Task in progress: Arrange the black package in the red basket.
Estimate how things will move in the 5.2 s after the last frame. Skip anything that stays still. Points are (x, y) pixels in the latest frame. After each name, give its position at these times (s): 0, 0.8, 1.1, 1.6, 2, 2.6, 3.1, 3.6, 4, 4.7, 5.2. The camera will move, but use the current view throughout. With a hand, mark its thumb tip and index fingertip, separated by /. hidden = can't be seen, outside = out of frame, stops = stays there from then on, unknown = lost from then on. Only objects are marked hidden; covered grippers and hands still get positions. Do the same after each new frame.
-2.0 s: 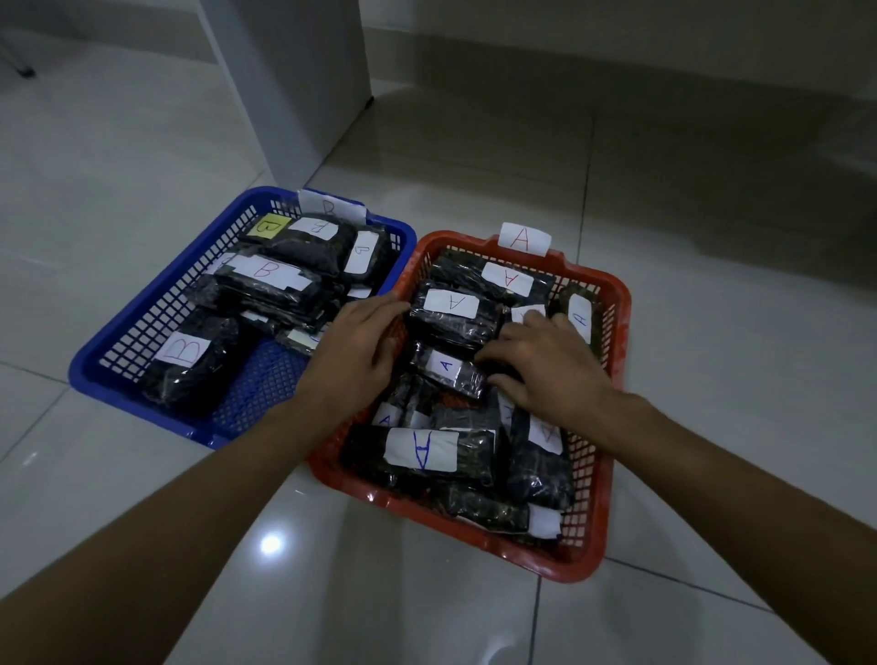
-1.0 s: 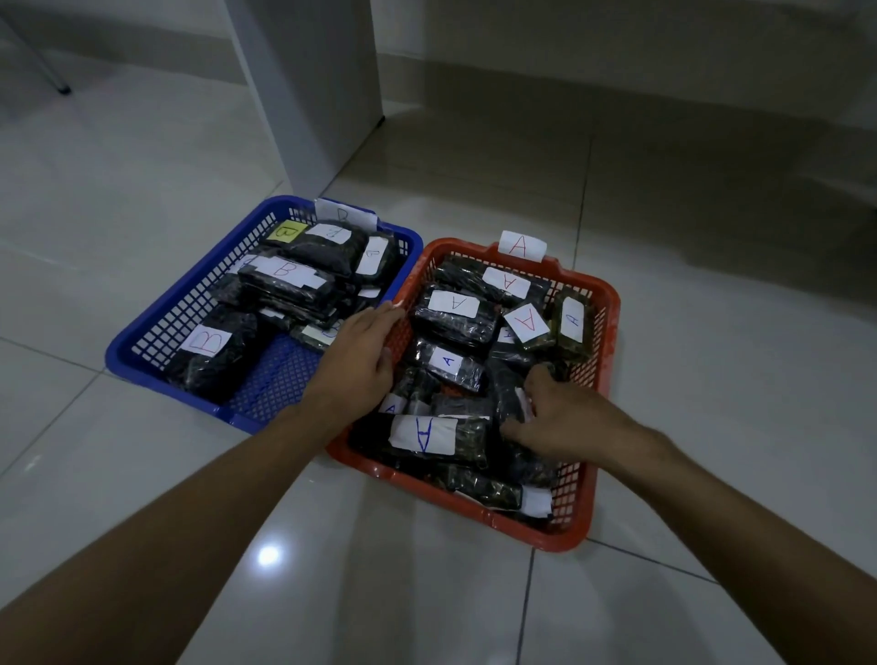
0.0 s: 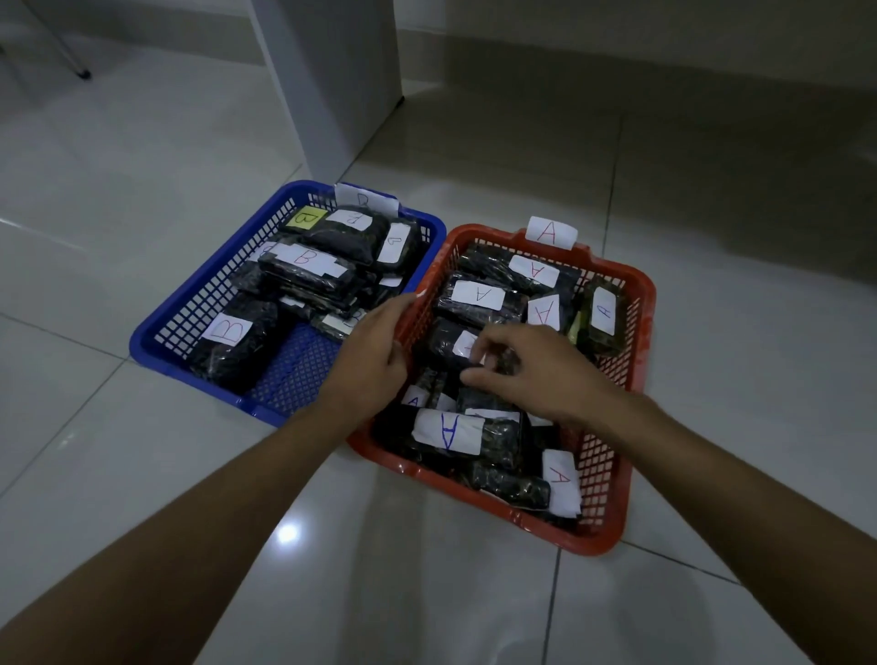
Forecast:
long black package with blue A label: (451, 435) (510, 275) (636, 354) (598, 367) (590, 394) (588, 403) (602, 368) stops
shiny rounded black package with red A label: (459, 346) (478, 373) stops
square black package with red A label: (489, 406) (489, 406) (489, 406) (489, 406) (489, 406) (489, 406) (489, 435) (503, 353) (476, 295) (481, 306) (481, 306)
left hand: (394, 344)/(413, 290) (405, 322)/(406, 288) (441, 332)/(440, 292) (466, 351)/(474, 310) (463, 349)/(470, 308) (437, 352)/(452, 320) (402, 351)/(427, 317) (393, 338)/(411, 296) (386, 349)/(402, 304) (392, 350)/(400, 308) (390, 349)/(399, 311)
right hand: (459, 375)/(476, 365) (565, 275)/(568, 259) (638, 266)/(606, 268) (623, 320)/(608, 296) (555, 360)/(540, 289) (544, 358)/(538, 282) (528, 451)/(444, 411) (485, 389)/(496, 307) (450, 326)/(489, 275) (444, 434)/(423, 411) (440, 446)/(434, 399)

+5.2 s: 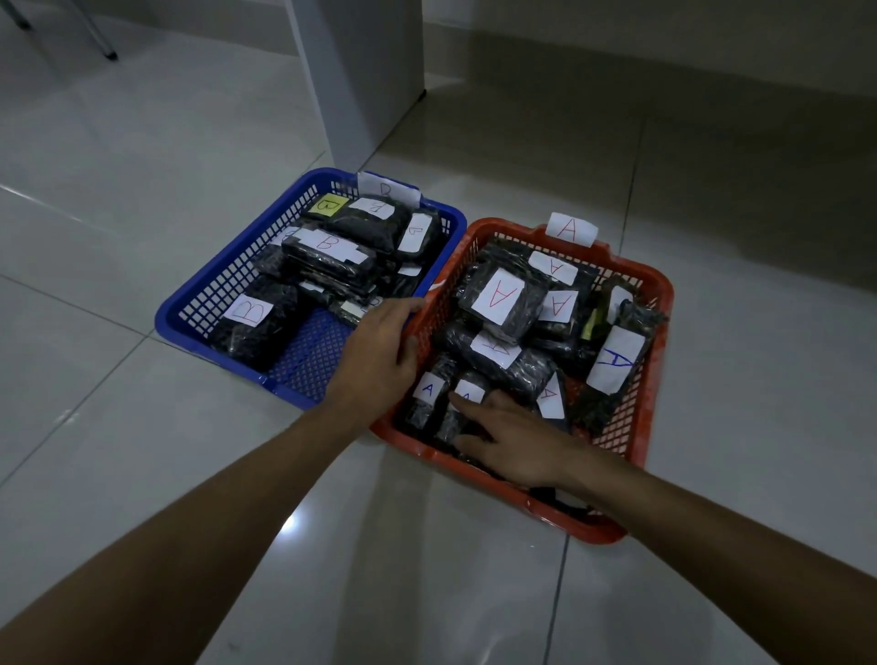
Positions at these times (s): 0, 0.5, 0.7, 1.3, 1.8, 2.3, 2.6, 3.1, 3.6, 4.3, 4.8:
square black package with red A label: (502, 298) (502, 298) (502, 298) (502, 298) (502, 298) (502, 298) (502, 298) (500, 300) (471, 356) (445, 360) (451, 361)
flat black package with large red A label: (502, 468) (502, 468) (502, 468) (501, 464) (495, 460) (451, 413) (433, 420) stops
left hand: (409, 336)/(420, 299) (393, 352)/(413, 317) (390, 352)/(411, 320) (388, 369)/(404, 335) (393, 372)/(406, 337) (387, 367)/(400, 323) (388, 369)/(397, 321) (390, 370)/(398, 321) (393, 366)/(398, 319) (390, 366)/(399, 322) (419, 352)/(424, 323)
right hand: (455, 432)/(449, 388) (495, 438)/(480, 408) (489, 482)/(481, 438) (472, 465)/(472, 438) (475, 466)/(479, 429) (458, 384)/(450, 378) (439, 404)/(433, 391) (484, 339)/(527, 271) (461, 388)/(489, 336) (449, 406)/(453, 349) (539, 464)/(551, 419)

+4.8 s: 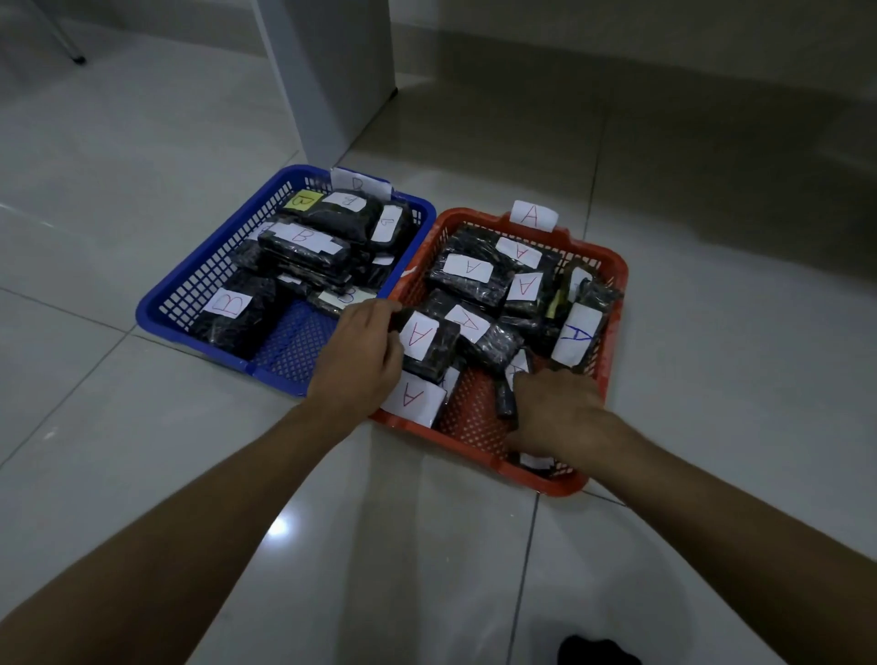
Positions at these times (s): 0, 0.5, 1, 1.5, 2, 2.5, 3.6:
long black package with blue A label: (577, 335) (577, 335) (577, 335) (577, 335) (577, 335) (570, 346) (480, 268)
small black package with red A label: (536, 459) (483, 275) (434, 286) stops
thin black package with red A label: (513, 383) (513, 383) (513, 383) (496, 375) (485, 376) stops
left hand: (392, 332)/(396, 306) (421, 334)/(412, 317) (413, 331)/(399, 301) (419, 330)/(410, 306) (423, 332)/(410, 304) (425, 328)/(412, 302) (431, 321)/(425, 293)
right hand: (508, 432)/(518, 392) (461, 292)/(477, 246) (427, 277)/(440, 264) (477, 390)/(493, 381) (495, 344)/(519, 333) (530, 322)/(549, 295) (439, 228)/(442, 220)

